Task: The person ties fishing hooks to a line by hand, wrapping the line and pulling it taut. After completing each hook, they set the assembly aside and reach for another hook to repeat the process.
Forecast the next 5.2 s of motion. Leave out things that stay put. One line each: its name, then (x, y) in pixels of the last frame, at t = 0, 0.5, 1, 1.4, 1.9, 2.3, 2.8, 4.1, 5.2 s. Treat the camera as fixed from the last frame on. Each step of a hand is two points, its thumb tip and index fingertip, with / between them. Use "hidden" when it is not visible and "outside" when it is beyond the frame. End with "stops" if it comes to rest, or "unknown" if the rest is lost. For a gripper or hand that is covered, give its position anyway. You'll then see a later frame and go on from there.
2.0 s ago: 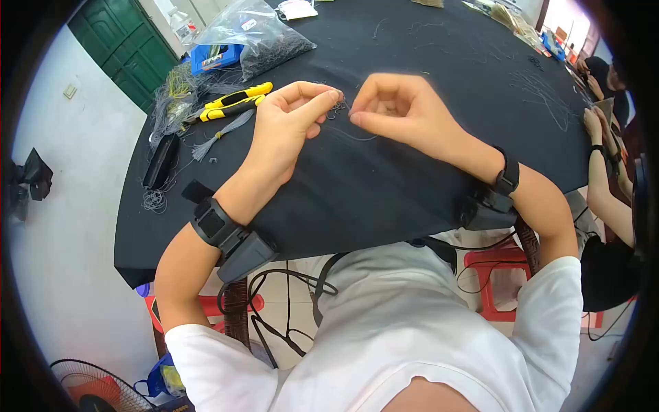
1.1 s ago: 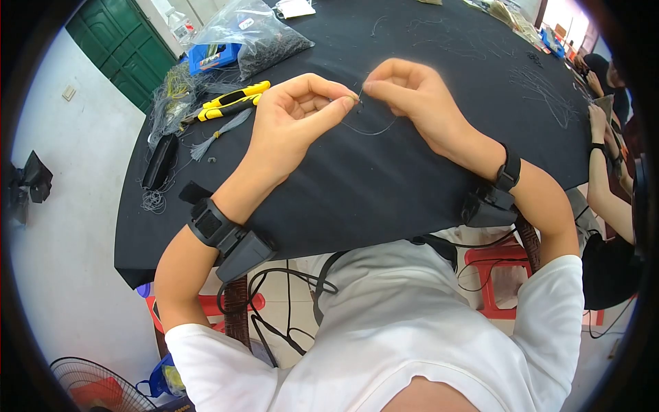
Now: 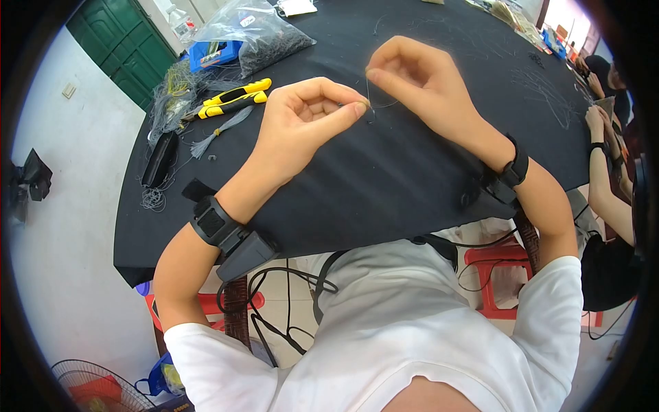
gray fishing line with hook: (371, 103) (352, 105) (374, 104) (367, 116) (361, 120) (369, 112) (345, 125) (370, 108) (355, 120)
left hand: (360, 109)/(362, 102) (342, 92)/(346, 89) (363, 113)/(367, 109) (352, 104)/(355, 97) (352, 108)/(357, 106) (358, 113)/(362, 106) (343, 99)/(345, 98) (360, 118)/(363, 112) (350, 105)/(350, 102)
right hand: (375, 78)/(376, 74) (362, 127)/(370, 127) (377, 79)/(379, 77) (364, 104)/(370, 105) (368, 107)/(372, 103) (366, 99)/(370, 100) (360, 125)/(366, 124) (374, 89)/(379, 84) (366, 111)/(369, 110)

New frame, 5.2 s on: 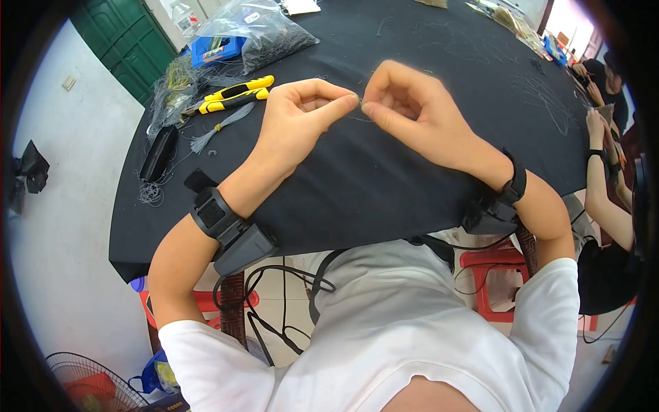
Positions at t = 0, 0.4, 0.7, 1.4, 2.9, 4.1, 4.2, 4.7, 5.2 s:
gray fishing line with hook: (359, 118) (381, 117) (366, 151) (338, 136) (307, 102) (316, 110) (324, 105) (339, 140) (338, 142)
left hand: (354, 104)/(354, 101) (368, 115)/(372, 110) (358, 103)/(360, 98) (330, 74)/(336, 75) (243, 57)/(237, 58) (217, 49)/(218, 48) (238, 44)/(241, 42) (352, 96)/(360, 83) (353, 102)/(359, 89)
right hand: (370, 110)/(374, 109) (374, 92)/(376, 92) (360, 123)/(364, 126) (356, 158)/(352, 157) (360, 151)/(369, 158) (352, 150)/(357, 160) (351, 147)/(356, 158) (370, 105)/(356, 99) (378, 96)/(369, 97)

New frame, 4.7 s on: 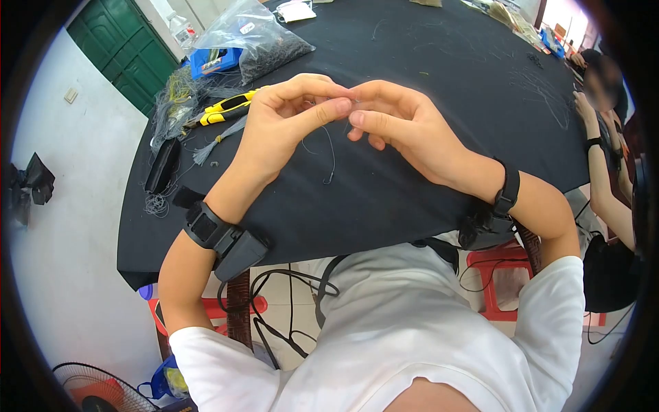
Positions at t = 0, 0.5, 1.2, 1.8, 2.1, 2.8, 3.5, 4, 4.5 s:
gray fishing line with hook: (332, 149) (331, 152) (334, 154) (335, 154) (335, 153) (359, 45) (480, 46) (550, 97) hidden
left hand: (342, 106)/(349, 92) (343, 112)/(349, 98) (345, 119)/(345, 111) (346, 118)/(345, 115) (345, 117)/(344, 111) (297, 77)/(302, 74) (345, 119)/(350, 123) (336, 107)/(339, 115) (188, 34)/(197, 30)
right hand: (359, 114)/(346, 108) (366, 104)/(359, 105) (372, 107)/(365, 111) (370, 111)/(363, 109) (369, 110)/(364, 111) (414, 44)/(405, 47) (506, 35)/(503, 43) (568, 38)/(566, 36) (567, 74)/(562, 73)

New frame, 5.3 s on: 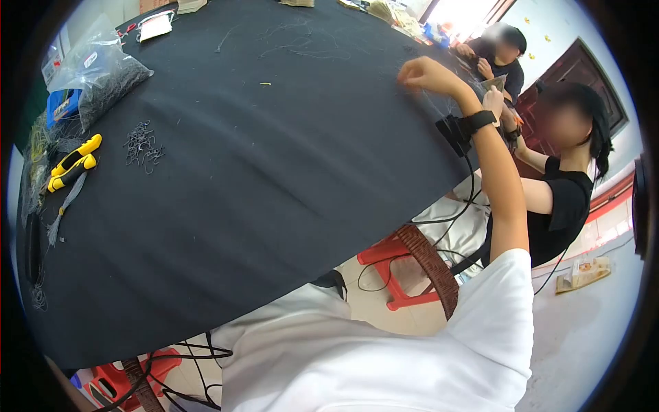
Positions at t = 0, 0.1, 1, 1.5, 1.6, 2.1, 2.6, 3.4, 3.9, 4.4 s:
gray fishing line: hidden hidden hidden (220, 208) (192, 227) (186, 236) (186, 243) (183, 239) (183, 242) (185, 245)
small dark fishing hook: hidden hidden hidden hidden hidden hidden hidden hidden (166, 155) (165, 140)

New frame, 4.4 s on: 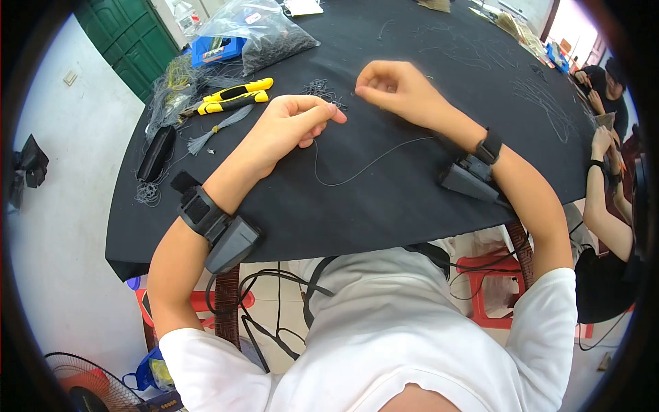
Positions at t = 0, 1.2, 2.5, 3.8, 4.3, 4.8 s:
small dark fishing hook: (353, 94) (356, 122) (354, 115) (356, 123) (356, 121) (358, 118)
left hand: (334, 110)/(341, 124) (350, 122)/(356, 130) (350, 119)/(346, 122) (352, 126)/(352, 124) (351, 122)/(352, 123) (348, 120)/(352, 120)
right hand: (361, 93)/(361, 91) (369, 119)/(360, 119) (369, 118)/(365, 112) (363, 125)/(364, 124) (364, 125)/(363, 121) (367, 117)/(362, 113)

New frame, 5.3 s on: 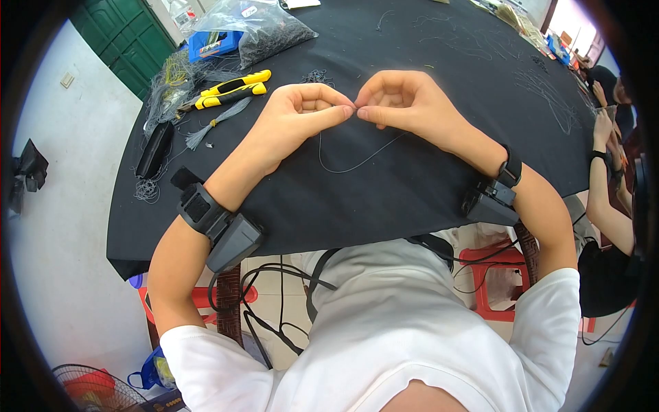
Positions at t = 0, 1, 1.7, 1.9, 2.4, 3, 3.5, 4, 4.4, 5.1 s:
gray fishing line: (348, 170) (348, 172) (352, 162) (351, 162) (353, 162) (354, 161) (356, 159) (356, 157) (347, 162) (407, 126)
small dark fishing hook: (356, 109) (357, 110) (361, 96) (360, 98) (360, 98) (359, 96) (349, 91) (351, 89) (367, 79) (373, 76)
left hand: (349, 111)/(351, 110) (352, 108)/(352, 111) (355, 96)/(355, 96) (352, 96)/(354, 96) (353, 94)/(355, 96) (348, 91)/(354, 95) (344, 88)/(349, 89) (346, 85)/(351, 89) (353, 74)/(361, 83) (357, 71)/(369, 75)
right hand: (363, 113)/(361, 109) (364, 112)/(363, 109) (370, 99)/(367, 96) (373, 101)/(366, 96) (369, 104)/(366, 99) (371, 96)/(367, 96) (373, 88)/(366, 88) (372, 87)/(367, 83) (351, 119)/(354, 122) (381, 99)/(372, 84)

